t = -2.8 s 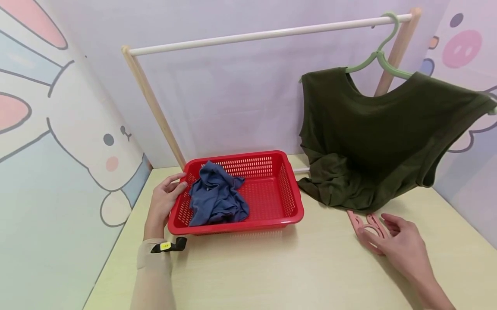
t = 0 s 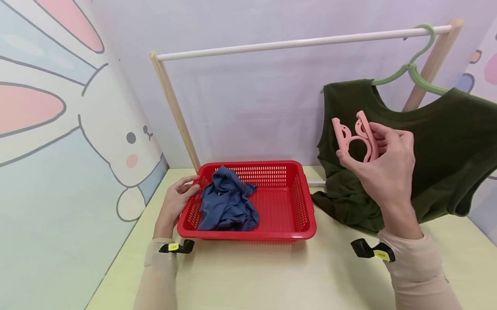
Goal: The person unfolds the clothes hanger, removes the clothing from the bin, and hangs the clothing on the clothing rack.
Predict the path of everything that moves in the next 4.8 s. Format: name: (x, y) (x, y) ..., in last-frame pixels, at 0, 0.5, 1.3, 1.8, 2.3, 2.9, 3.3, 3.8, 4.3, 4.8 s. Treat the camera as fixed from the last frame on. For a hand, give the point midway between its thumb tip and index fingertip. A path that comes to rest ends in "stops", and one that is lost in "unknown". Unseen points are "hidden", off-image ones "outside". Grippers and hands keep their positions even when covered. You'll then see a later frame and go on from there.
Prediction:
pink folding hanger: (356, 144) (353, 145) (345, 146) (333, 149) (323, 153) (312, 159) (305, 172) (310, 182) (301, 174) (298, 167)
left hand: (196, 181) (197, 182) (190, 166) (265, 150) (300, 152) (297, 153) (296, 155) (301, 161) (283, 151) (269, 144)
right hand: (359, 137) (355, 140) (348, 140) (335, 143) (323, 148) (312, 153) (324, 149) (323, 159) (334, 154) (343, 153)

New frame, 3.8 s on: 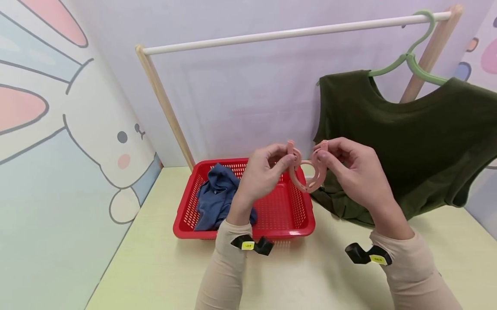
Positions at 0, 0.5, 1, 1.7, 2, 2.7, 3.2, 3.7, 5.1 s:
pink folding hanger: (308, 179) (298, 171) (295, 164) (299, 159) (298, 159) (301, 156) (295, 155) (290, 149) (291, 141)
left hand: (298, 157) (279, 147) (265, 141) (256, 152) (257, 156) (260, 163) (253, 155) (246, 152) (250, 157)
right hand: (320, 155) (331, 150) (340, 149) (351, 143) (351, 143) (356, 140) (350, 145) (345, 151) (332, 162)

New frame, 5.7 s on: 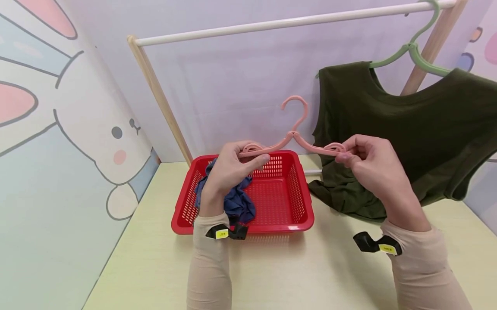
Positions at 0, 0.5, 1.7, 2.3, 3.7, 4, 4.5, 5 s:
pink folding hanger: (293, 133) (291, 136) (275, 134) (265, 128) (277, 133) (285, 134) stops
left hand: (267, 156) (265, 155) (250, 151) (240, 149) (252, 150) (259, 150) (262, 151) (257, 148)

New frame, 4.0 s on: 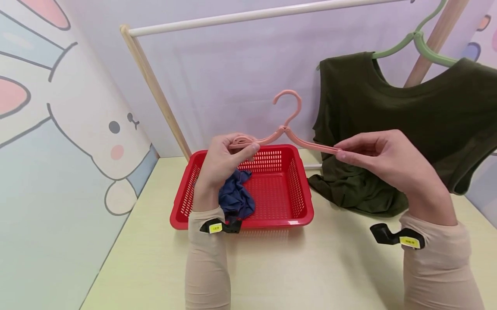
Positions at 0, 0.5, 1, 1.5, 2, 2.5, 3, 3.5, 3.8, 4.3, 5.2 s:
pink folding hanger: (284, 128) (286, 127) (288, 129) (288, 129) (291, 128) (305, 122) (321, 108) (319, 112) (316, 116) (313, 117) (333, 131)
left hand: (258, 145) (260, 146) (256, 143) (249, 135) (243, 133) (235, 131) (237, 135) (244, 148) (248, 154) (249, 150) (263, 155)
right hand: (342, 153) (343, 156) (345, 156) (346, 156) (349, 152) (363, 145) (379, 139) (381, 138) (378, 139) (373, 140) (358, 133)

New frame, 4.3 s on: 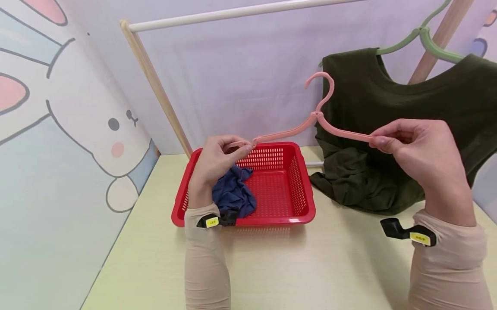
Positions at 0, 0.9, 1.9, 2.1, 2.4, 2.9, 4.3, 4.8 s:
pink folding hanger: (317, 115) (337, 128) (352, 139) (353, 139) (354, 139) (369, 134) stops
left hand: (251, 148) (265, 153) (277, 157) (278, 157) (274, 147) (253, 131) (200, 175) (201, 186)
right hand: (378, 138) (363, 131) (351, 143) (352, 143) (353, 143) (368, 138) stops

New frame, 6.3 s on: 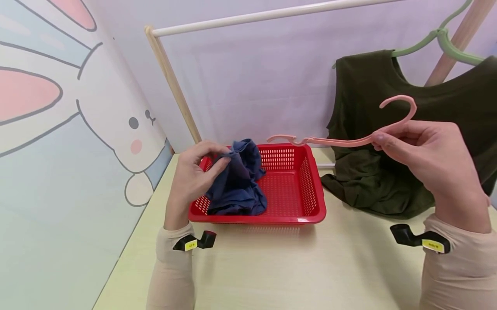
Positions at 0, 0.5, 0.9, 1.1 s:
blue garment: (238, 181) (248, 180) (247, 181) hidden

